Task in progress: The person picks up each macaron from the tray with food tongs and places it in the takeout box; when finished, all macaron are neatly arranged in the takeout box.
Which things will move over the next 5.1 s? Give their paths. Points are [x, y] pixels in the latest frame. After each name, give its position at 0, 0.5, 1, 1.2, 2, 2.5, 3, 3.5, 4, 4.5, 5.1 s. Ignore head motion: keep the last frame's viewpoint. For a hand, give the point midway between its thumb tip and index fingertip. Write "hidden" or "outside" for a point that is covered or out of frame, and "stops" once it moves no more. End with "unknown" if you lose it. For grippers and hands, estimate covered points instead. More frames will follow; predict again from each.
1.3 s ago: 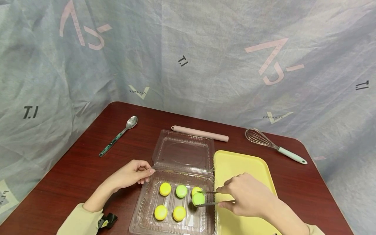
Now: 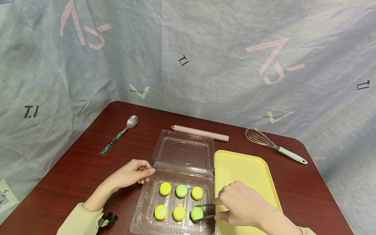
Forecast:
metal food tongs: [219, 210] [218, 210] [219, 210] [219, 210] [221, 208] [225, 200] [238, 186] [257, 176] [277, 174] [286, 178] [292, 184]
right hand: [220, 215] [219, 215] [218, 216] [218, 215] [218, 210] [223, 202] [235, 188] [254, 177] [272, 173] [281, 175] [288, 180]

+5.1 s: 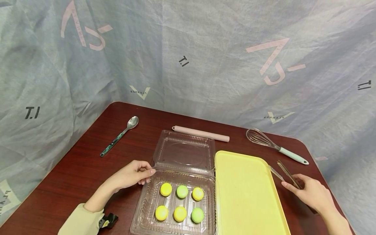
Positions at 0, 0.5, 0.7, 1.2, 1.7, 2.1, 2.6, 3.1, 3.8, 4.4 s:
metal food tongs: [293, 185] [296, 189] [296, 191] [298, 193] stops
right hand: [290, 181] [292, 185] [293, 185] [293, 188] [293, 188] [295, 185] [287, 174] [262, 163] [226, 154] [216, 158]

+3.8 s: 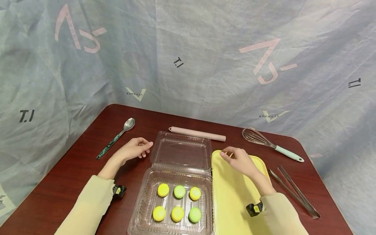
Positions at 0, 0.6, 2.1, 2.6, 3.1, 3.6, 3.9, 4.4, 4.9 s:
clear plastic hinged takeout box: [177, 185] [177, 185] [180, 173] [180, 172] [179, 178] [178, 185] [178, 187] stops
left hand: [153, 146] [157, 153] [157, 140] [155, 142] [151, 151] [147, 162] [147, 168] [146, 175] [147, 177]
right hand: [222, 154] [213, 158] [219, 148] [221, 151] [222, 162] [222, 177] [221, 183] [219, 187] [218, 189]

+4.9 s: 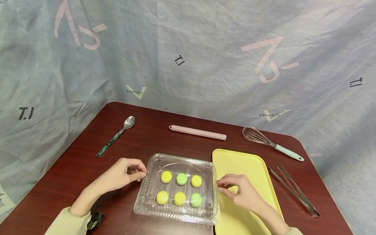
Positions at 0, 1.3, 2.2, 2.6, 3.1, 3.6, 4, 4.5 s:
left hand: [147, 176] [146, 190] [142, 200] [140, 211] [140, 213] [142, 211] [142, 211] unknown
right hand: [219, 188] [216, 198] [219, 202] [221, 217] [218, 221] stops

